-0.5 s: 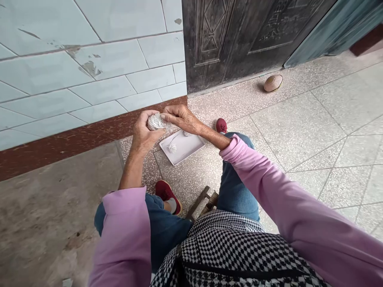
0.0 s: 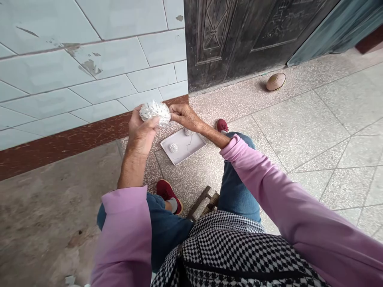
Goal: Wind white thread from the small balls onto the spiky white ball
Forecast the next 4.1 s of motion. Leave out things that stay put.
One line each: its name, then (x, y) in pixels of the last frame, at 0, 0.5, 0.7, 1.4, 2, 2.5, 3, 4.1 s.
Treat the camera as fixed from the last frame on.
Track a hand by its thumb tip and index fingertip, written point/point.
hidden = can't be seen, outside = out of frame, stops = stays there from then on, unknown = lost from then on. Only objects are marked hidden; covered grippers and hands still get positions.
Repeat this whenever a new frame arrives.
spiky white thread ball: (155, 113) (167, 125) (172, 129) (151, 117) (165, 120) (151, 117) (170, 125) (157, 119)
right hand: (159, 114)/(172, 120) (156, 119)/(169, 125) (160, 111)/(175, 115) (150, 126)/(168, 131) (157, 111)/(175, 117) (158, 126)/(168, 132) (156, 107)/(175, 114) (155, 119)/(169, 127)

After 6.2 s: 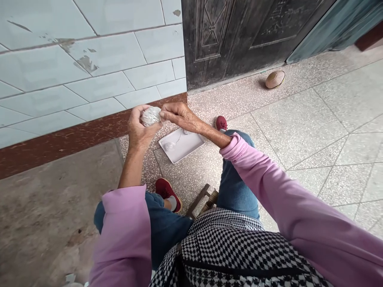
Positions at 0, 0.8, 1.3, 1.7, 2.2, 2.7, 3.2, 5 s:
spiky white thread ball: (151, 116) (149, 111) (147, 103) (155, 103) (165, 108) (167, 103) (163, 104) (145, 103)
left hand: (165, 123)/(152, 110) (151, 113)/(140, 110) (156, 109)/(135, 100) (162, 113)/(152, 95) (171, 112)/(164, 104) (173, 111)/(164, 98) (169, 110)/(159, 98) (146, 101)/(140, 100)
right hand: (152, 114)/(164, 122) (159, 115)/(158, 115) (148, 111)/(150, 103) (154, 110)/(155, 99) (165, 116)/(165, 107) (164, 109)/(167, 100) (159, 105)/(164, 99) (161, 127)/(166, 132)

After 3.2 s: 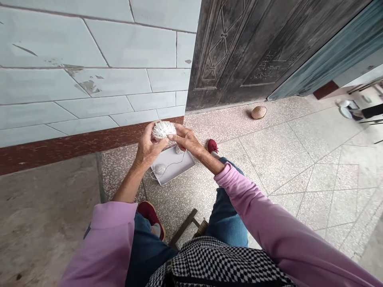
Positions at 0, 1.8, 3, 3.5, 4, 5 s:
spiky white thread ball: (164, 131) (146, 129) (151, 134) (170, 141) (147, 130) (170, 143)
left hand: (170, 139)/(160, 125) (148, 129)/(141, 125) (159, 140)/(152, 130) (169, 146)/(169, 133) (154, 134)/(141, 124) (173, 140)/(172, 134)
right hand: (161, 134)/(164, 124) (158, 152)/(161, 157) (161, 144)/(165, 151) (175, 129)/(177, 135) (158, 150)/(165, 156) (162, 125)/(175, 134)

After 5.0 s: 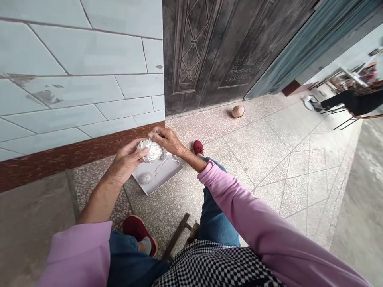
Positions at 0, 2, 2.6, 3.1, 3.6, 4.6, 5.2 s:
spiky white thread ball: (150, 150) (50, 134) outside (124, 145) (128, 141) stops
left hand: (151, 147)/(151, 141) (27, 141)/(54, 135) outside (120, 144)/(120, 141) (139, 146)/(122, 137) (143, 150)/(131, 139) (131, 148)/(120, 137)
right hand: (139, 133)/(155, 140) (137, 135)/(154, 140) (174, 139)/(178, 138) (127, 149)/(130, 147) (133, 149)/(143, 154) (127, 145)/(143, 153) (138, 147)/(146, 153)

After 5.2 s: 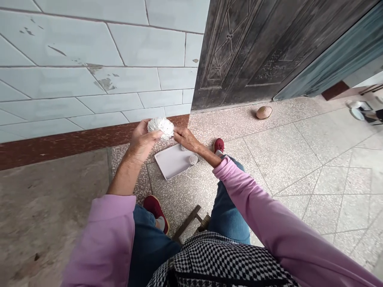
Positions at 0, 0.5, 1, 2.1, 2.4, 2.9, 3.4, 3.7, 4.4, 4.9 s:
spiky white thread ball: (161, 128) (165, 132) (174, 139) (158, 126) (168, 128) (174, 137) (175, 136) (172, 131) (160, 126) (162, 127)
left hand: (163, 132)/(154, 122) (170, 140)/(164, 129) (177, 138)/(175, 134) (169, 128)/(156, 119) (175, 126)/(169, 125) (180, 139)/(175, 131) (180, 141)/(177, 129) (174, 134)/(173, 126) (168, 128)/(157, 118) (171, 130)/(161, 122)
right hand: (166, 133)/(172, 139) (163, 129)/(177, 137) (165, 120)/(183, 130) unknown

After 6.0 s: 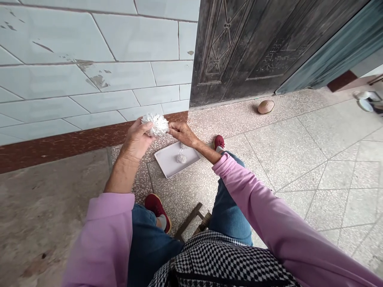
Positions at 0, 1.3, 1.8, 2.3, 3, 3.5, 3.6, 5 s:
spiky white thread ball: (155, 124) (159, 125) (155, 126) (170, 133) (161, 128) (163, 124) (163, 125) (175, 138)
left hand: (154, 121)/(151, 118) (156, 122)/(156, 118) (163, 129)/(153, 121) (170, 131)/(170, 125) (160, 123)/(160, 121) (161, 117)/(156, 119) (164, 119)/(157, 120) (178, 138)/(176, 129)
right hand: (161, 129)/(171, 134) (163, 124)/(174, 131) (160, 132)/(169, 138) (163, 118)/(180, 125) (167, 125)/(173, 130) (168, 137)/(172, 142) (167, 138)/(173, 142) (162, 119)/(182, 126)

